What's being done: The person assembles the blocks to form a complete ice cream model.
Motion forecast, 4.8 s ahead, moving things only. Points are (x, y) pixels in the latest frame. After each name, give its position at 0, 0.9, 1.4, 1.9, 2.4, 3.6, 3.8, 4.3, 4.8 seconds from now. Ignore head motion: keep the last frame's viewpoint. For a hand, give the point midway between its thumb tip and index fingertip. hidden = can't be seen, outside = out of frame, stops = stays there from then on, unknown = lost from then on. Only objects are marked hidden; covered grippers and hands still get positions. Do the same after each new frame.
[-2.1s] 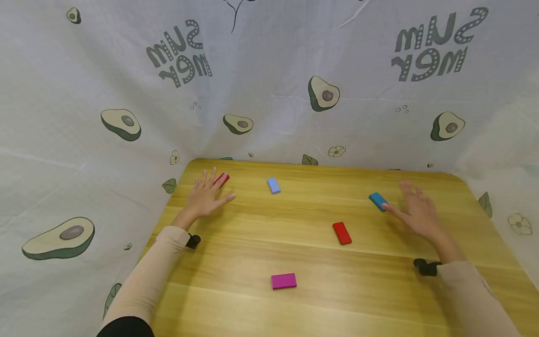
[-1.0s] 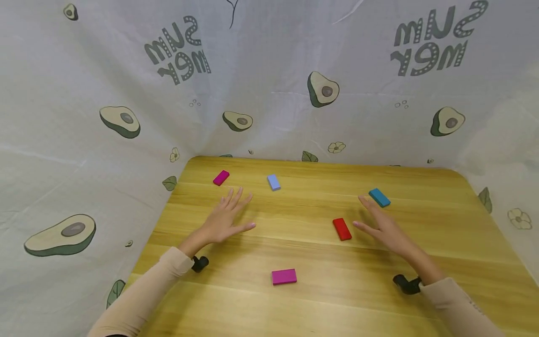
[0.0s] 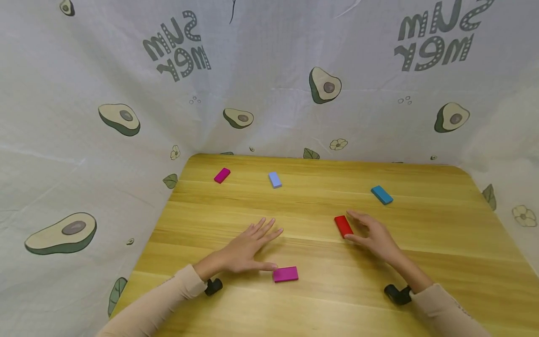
magenta block: (286, 274) (286, 274) (286, 274) (287, 275) (286, 269) (288, 250) (289, 247) (290, 241) (291, 235)
left hand: (289, 250) (297, 271) (298, 276) (297, 279) (294, 273) (295, 253) (296, 250) (298, 243) (299, 237)
right hand: (358, 226) (358, 229) (358, 229) (357, 229) (357, 229) (356, 231) (355, 231) (351, 230) (348, 230)

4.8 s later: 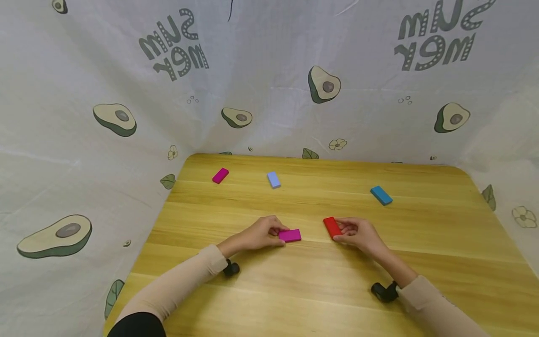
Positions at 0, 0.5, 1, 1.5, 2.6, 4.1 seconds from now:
magenta block: (290, 236) (291, 232) (292, 227) (294, 222) (299, 215) (307, 214)
red block: (333, 228) (330, 228) (329, 229) (327, 229) (321, 228) (312, 229)
left hand: (298, 239) (298, 235) (299, 229) (301, 225) (306, 217) (313, 215)
right hand: (347, 231) (344, 232) (342, 233) (341, 233) (334, 232) (326, 232)

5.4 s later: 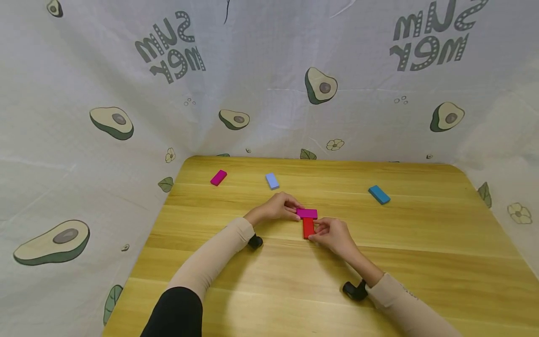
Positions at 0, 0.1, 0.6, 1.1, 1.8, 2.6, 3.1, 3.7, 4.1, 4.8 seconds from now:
left hand: (312, 214) (312, 214) (312, 215) (312, 215) (311, 211) (300, 188) (285, 179) (279, 178) stops
right hand: (322, 232) (322, 232) (322, 231) (324, 220) stops

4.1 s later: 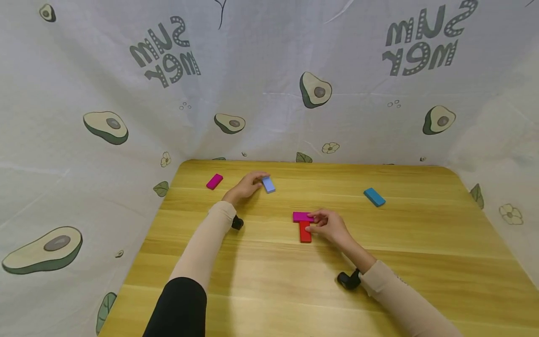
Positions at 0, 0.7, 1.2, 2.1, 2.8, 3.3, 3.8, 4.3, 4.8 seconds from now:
pale lavender-blue block: (269, 184) (269, 186) (269, 186) (272, 190) (276, 193) (279, 194) (283, 197) (288, 201) (292, 203)
left hand: (275, 180) (276, 181) (275, 182) (276, 187) (279, 192) (283, 194) (286, 197) (291, 201) (296, 204)

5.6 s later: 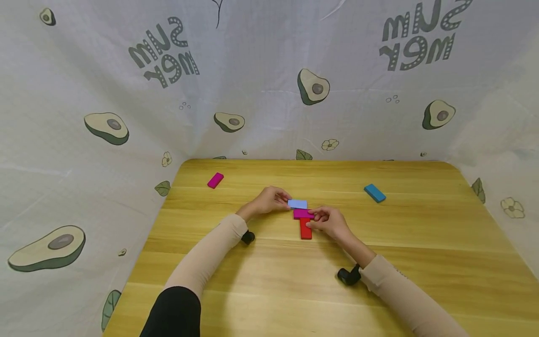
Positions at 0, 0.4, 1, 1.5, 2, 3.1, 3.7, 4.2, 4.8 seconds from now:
right hand: (318, 220) (318, 220) (319, 220) (319, 220) (318, 219) (329, 213) (355, 197) (381, 187) (390, 193)

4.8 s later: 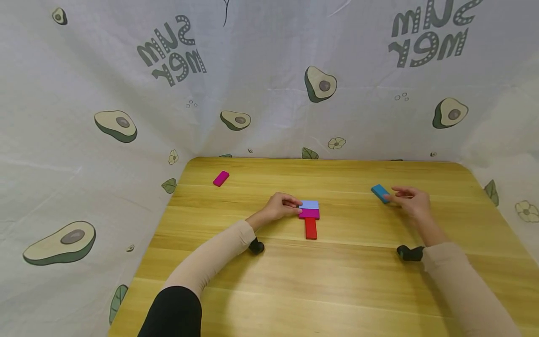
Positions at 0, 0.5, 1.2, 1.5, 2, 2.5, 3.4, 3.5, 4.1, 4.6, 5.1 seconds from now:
teal block: (382, 194) (382, 195) (378, 193) (373, 192) (364, 190) (351, 190) (338, 192) (336, 192) (325, 194) (320, 195) (316, 194)
right hand: (398, 192) (396, 199) (396, 199) (391, 196) (382, 194) (369, 193) (356, 195) (354, 195) (343, 196) (338, 196) (335, 196)

